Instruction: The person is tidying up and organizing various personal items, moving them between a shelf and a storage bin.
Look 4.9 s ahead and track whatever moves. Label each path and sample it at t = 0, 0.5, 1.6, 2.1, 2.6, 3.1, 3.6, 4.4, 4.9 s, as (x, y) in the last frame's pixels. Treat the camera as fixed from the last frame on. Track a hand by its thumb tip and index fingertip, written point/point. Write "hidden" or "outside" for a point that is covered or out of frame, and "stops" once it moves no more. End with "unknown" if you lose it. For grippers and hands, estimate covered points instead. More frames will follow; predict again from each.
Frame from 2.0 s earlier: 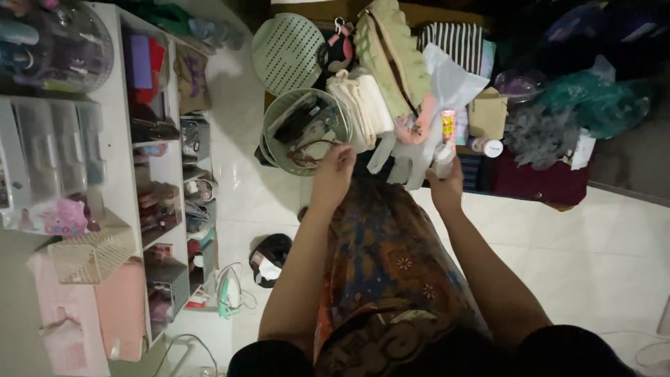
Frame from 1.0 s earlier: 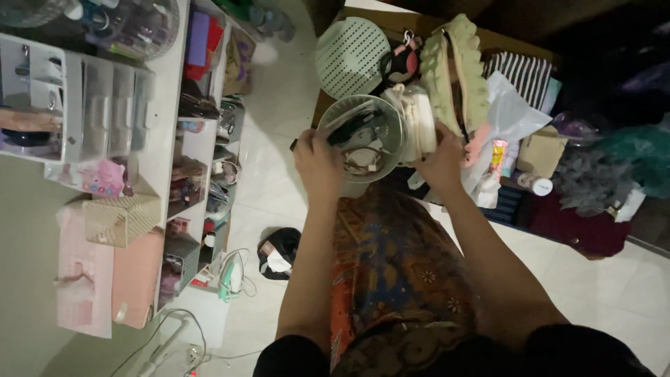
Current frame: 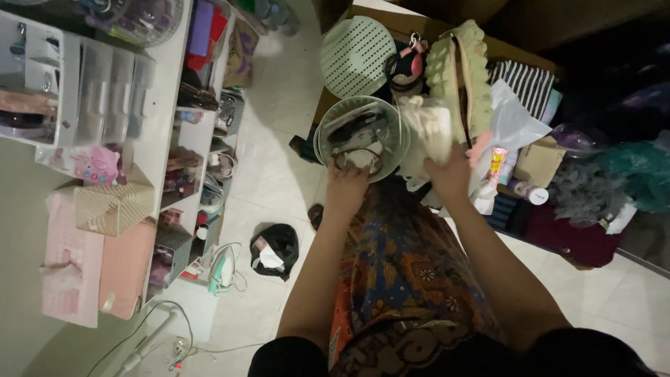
folded cream cloth pouches: (427, 128) (488, 113) (367, 134) (346, 138) (345, 140) (343, 163) stops
white cable: (363, 157) (392, 140) (287, 153) (261, 157) (271, 153) (285, 151) (286, 148) (288, 213) (289, 245)
left hand: (360, 180)/(367, 167) (359, 180)/(362, 169) (260, 181)/(266, 166) (233, 179)/(239, 165) (239, 178)/(244, 160) (240, 180)/(245, 158) (262, 221)/(270, 189) (242, 332)/(272, 341) (277, 297)/(285, 289)
right hand: (428, 161)/(443, 142) (492, 152)/(508, 119) (401, 150)/(387, 115) (378, 145)/(363, 116) (362, 160)/(361, 118) (340, 165)/(328, 159) (308, 194)/(295, 186) (305, 294)/(297, 272) (292, 300)/(277, 292)

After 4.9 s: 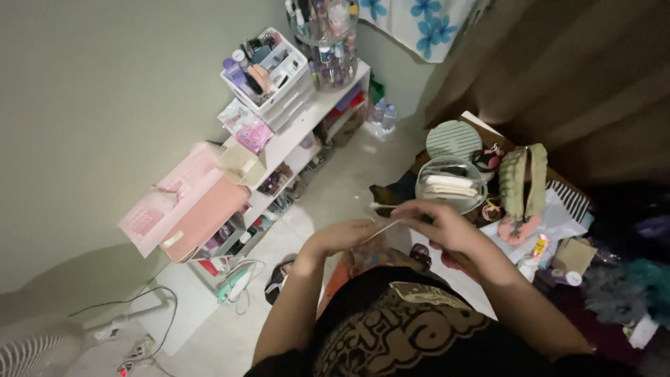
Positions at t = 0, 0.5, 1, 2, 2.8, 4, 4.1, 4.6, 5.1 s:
round pale green basket: (451, 185) (451, 185) (451, 185) (451, 185) (475, 178) (473, 170) (474, 170) (472, 172) (469, 173)
white cable: (381, 227) (364, 199) (400, 259) (433, 232) hidden hidden hidden hidden hidden
dark cable with yellow tie: (490, 212) (490, 212) (490, 212) (490, 212) (490, 212) hidden hidden (534, 197) (554, 179)
left hand: (376, 236)/(379, 240) (384, 193)/(388, 196) (407, 260)/(409, 275) (439, 232)/(444, 241) (453, 183)/(458, 176) (458, 180)/(458, 173) (459, 179)/(458, 173) (457, 181)/(456, 174) (453, 181)/(454, 170)
right hand: (404, 225)/(395, 214) (380, 252)/(370, 238) (407, 266)/(403, 255) (433, 239)/(426, 232) (469, 205)/(467, 195) (502, 212)/(517, 195) (502, 214)/(519, 196) (524, 200)/(530, 190) (556, 189)/(553, 175)

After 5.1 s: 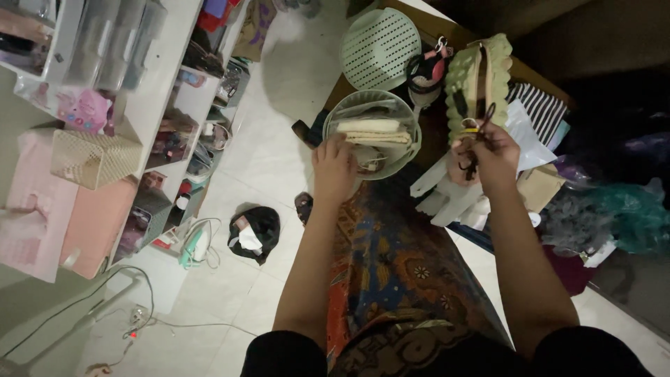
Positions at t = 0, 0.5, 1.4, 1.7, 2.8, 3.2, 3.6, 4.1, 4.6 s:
dark cable with yellow tie: (471, 130) (475, 129) (351, 153) (363, 161) (378, 163) stops
small red item: hidden hidden hidden hidden hidden (428, 151) (389, 123) (352, 113) (362, 109)
left hand: (352, 157)/(350, 143) (343, 154)/(353, 136) (321, 154)/(324, 144) (346, 166)/(343, 153) (365, 155)/(359, 134) (370, 152)/(360, 119) (356, 155)/(356, 126) (357, 162)/(357, 128) (363, 166)/(351, 136)
right hand: (473, 143)/(470, 124) (474, 138)/(465, 120) (376, 162)/(360, 140) (378, 175)/(365, 142) (427, 150)/(428, 133) (425, 152)/(428, 138) (401, 129)/(393, 114) (369, 114)/(367, 107) (457, 142)/(486, 125)

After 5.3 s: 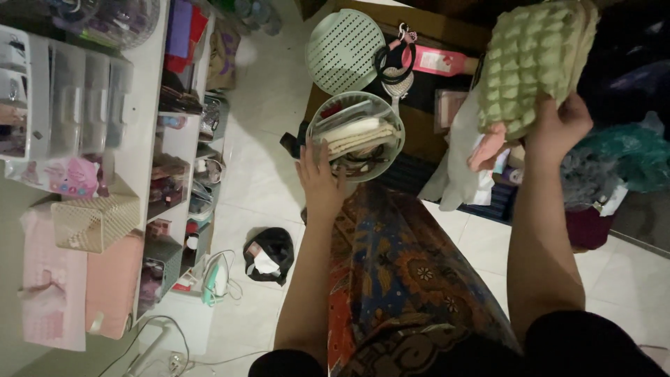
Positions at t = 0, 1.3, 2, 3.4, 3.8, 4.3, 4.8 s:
round pale green basket: (355, 136) (357, 133) (325, 154) stops
green puffy zip pouch: (534, 65) (417, 76) stops
black hair tie: hidden hidden (433, 151) (78, 102) outside outside hidden
left hand: (343, 168)/(325, 141) (343, 168)/(319, 143) (320, 188)/(287, 165) (136, 270)/(120, 267) (117, 277)/(104, 276) (105, 283)/(93, 280) (137, 284)/(127, 279)
right hand: (548, 94)/(547, 88) (412, 171)/(413, 157) (434, 136)/(438, 124) (91, 94)/(90, 90) outside outside (168, 120)/(165, 117)

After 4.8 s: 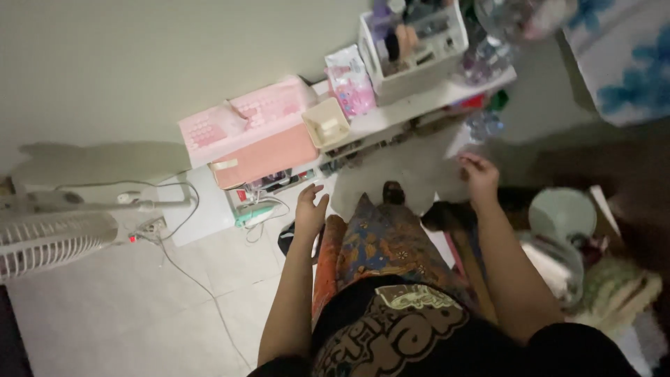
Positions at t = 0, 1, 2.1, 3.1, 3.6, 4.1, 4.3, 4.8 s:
tan cloth pouch: outside outside outside outside outside (531, 264) (522, 261) (552, 278)
left hand: (326, 196)/(321, 187) (363, 238)/(363, 228) (458, 303)/(455, 290) (519, 303)/(534, 273) (513, 287)/(529, 271) (502, 280)/(517, 270) (506, 281)/(520, 271) (524, 294)/(538, 270)
right hand: (464, 159)/(461, 156) (439, 275)/(440, 267) outside outside outside (533, 272)/(533, 260) (526, 272)/(522, 259) outside

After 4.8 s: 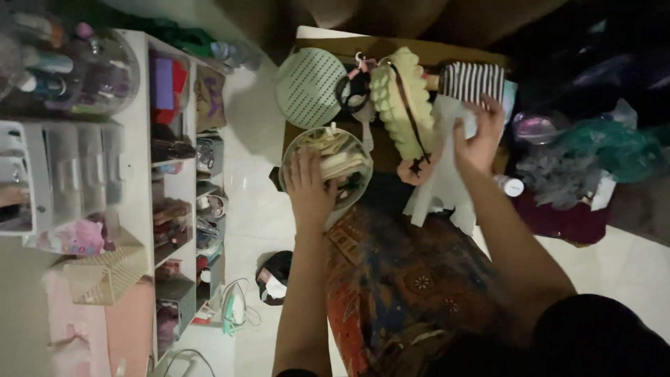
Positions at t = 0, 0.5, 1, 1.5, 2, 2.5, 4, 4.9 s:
perforated green lid: (312, 88) (312, 88) (312, 88) (312, 88) (312, 88) (312, 88) (343, 47) (359, 72)
green puffy zip pouch: (403, 104) (403, 104) (403, 104) (403, 104) (411, 95) (405, 100) (230, 185) (230, 185)
white plastic bag: (448, 162) (451, 161) (457, 150) (460, 154) stops
left hand: (334, 175)/(315, 152) (346, 179)/(318, 148) (356, 181)/(337, 156) (351, 179)/(334, 157) (349, 181)/(331, 159) (333, 179)/(314, 161) (300, 191)/(284, 181) (293, 190)/(282, 183)
right hand: (459, 125)/(464, 109) (465, 131)/(467, 116) (530, 111)/(538, 99) (494, 122)/(500, 112) (419, 128)/(429, 97) (422, 110)/(426, 99) (384, 54)/(382, 47) (404, 79)/(398, 68)

